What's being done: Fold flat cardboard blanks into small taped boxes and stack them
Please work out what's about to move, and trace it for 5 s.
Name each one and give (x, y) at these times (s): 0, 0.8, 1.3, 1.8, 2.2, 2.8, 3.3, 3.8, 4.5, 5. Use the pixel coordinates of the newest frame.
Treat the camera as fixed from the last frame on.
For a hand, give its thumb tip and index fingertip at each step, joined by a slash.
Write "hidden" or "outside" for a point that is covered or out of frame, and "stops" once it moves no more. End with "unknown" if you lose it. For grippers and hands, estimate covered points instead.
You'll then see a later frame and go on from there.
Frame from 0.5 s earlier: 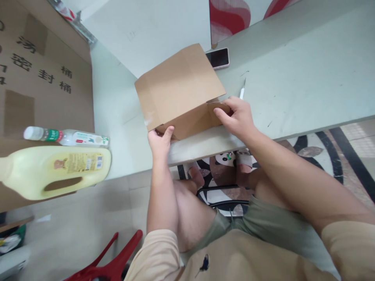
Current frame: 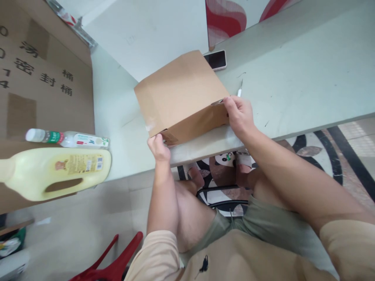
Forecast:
small brown cardboard box: (182, 98) (193, 105) (193, 123) (189, 117) (185, 120) (182, 116) (185, 105) (170, 99) (255, 22) outside
left hand: (158, 132)/(166, 142) (160, 124)/(155, 123) unknown
right hand: (224, 92)/(232, 112) (237, 88)/(244, 103) (242, 88)/(250, 105) (237, 89)/(240, 105) (236, 97)/(232, 96) (232, 94)/(235, 85) (229, 90)/(230, 83) (205, 129)/(205, 123) (289, 85)/(291, 88) outside

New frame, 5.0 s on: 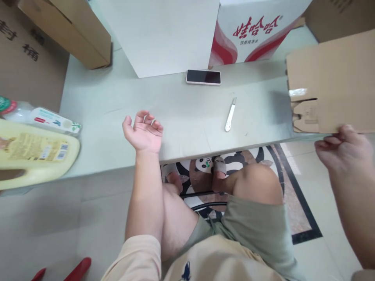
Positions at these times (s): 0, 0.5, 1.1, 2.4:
small brown cardboard box: (334, 84) (311, 59) (291, 38) hidden
left hand: (125, 114)/(143, 114) (130, 103)/(148, 108) (127, 110)/(145, 114) (117, 125)/(116, 126)

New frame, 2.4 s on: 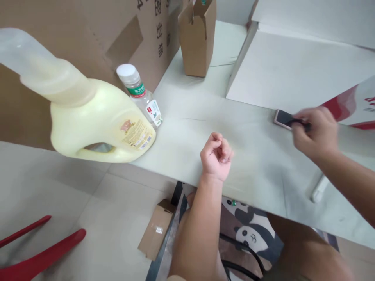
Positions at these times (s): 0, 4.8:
small brown cardboard box: (197, 37) (243, 162)
left hand: (223, 142)/(219, 143) (295, 197)/(266, 185)
right hand: (292, 124)/(290, 118) outside

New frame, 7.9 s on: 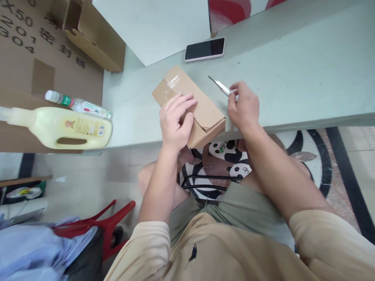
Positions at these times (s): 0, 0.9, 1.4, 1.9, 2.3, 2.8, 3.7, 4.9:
small brown cardboard box: (189, 108) (198, 105) (235, 100) (239, 104) (237, 103) (236, 104) stops
white utility knife: (223, 88) (265, 65) (278, 71) (277, 76) (266, 82) (256, 89) (274, 88) (359, 34)
left hand: (194, 111)/(197, 103) (205, 109)/(209, 101) (256, 117)/(263, 105) (223, 111)/(232, 95) (220, 115)/(230, 98) (219, 116)/(229, 99) (218, 116)/(228, 99) (215, 116)/(224, 103)
right hand: (232, 96)/(228, 90) (251, 79)/(256, 64) (277, 61)/(256, 62) (267, 75)/(250, 70) (261, 79)/(245, 77) (252, 92)/(241, 89) (265, 92)/(251, 91) (318, 55)/(296, 49)

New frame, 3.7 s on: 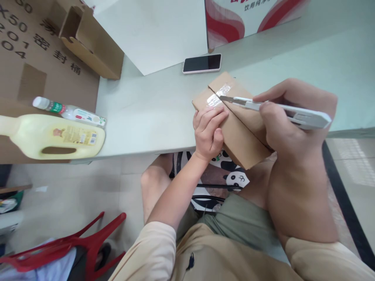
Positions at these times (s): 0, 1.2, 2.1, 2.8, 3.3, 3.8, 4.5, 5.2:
small brown cardboard box: (236, 119) (237, 121) (202, 126) (180, 119) (181, 118) (182, 117) (184, 115) (184, 112)
white utility knife: (275, 111) (346, 67) (266, 110) (233, 112) (245, 103) stops
left hand: (218, 130)/(227, 113) (215, 130)/(223, 117) (185, 149)/(185, 134) (154, 139)/(151, 140) (154, 149)/(153, 135) (155, 144)/(157, 137) (149, 140)/(157, 133) (161, 148)/(158, 139)
right hand: (264, 111)/(251, 110) (311, 80)/(290, 73) (218, 125)/(216, 115) (225, 127)/(216, 112) (213, 139)/(205, 122) (211, 142)/(202, 129) (210, 137)/(208, 129) (212, 132)/(210, 126)

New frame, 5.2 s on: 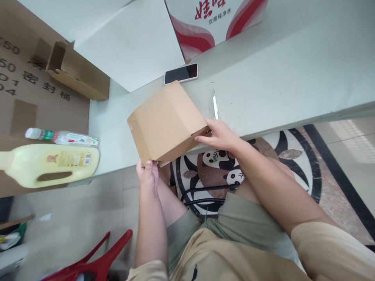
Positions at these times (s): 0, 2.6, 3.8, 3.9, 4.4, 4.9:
small brown cardboard box: (168, 123) (183, 133) (184, 133) (179, 133) stops
right hand: (196, 138)/(195, 131) (206, 114)/(208, 105) (210, 122)/(205, 111) (211, 122)/(205, 111) (210, 122)/(208, 117) (211, 121)/(208, 117)

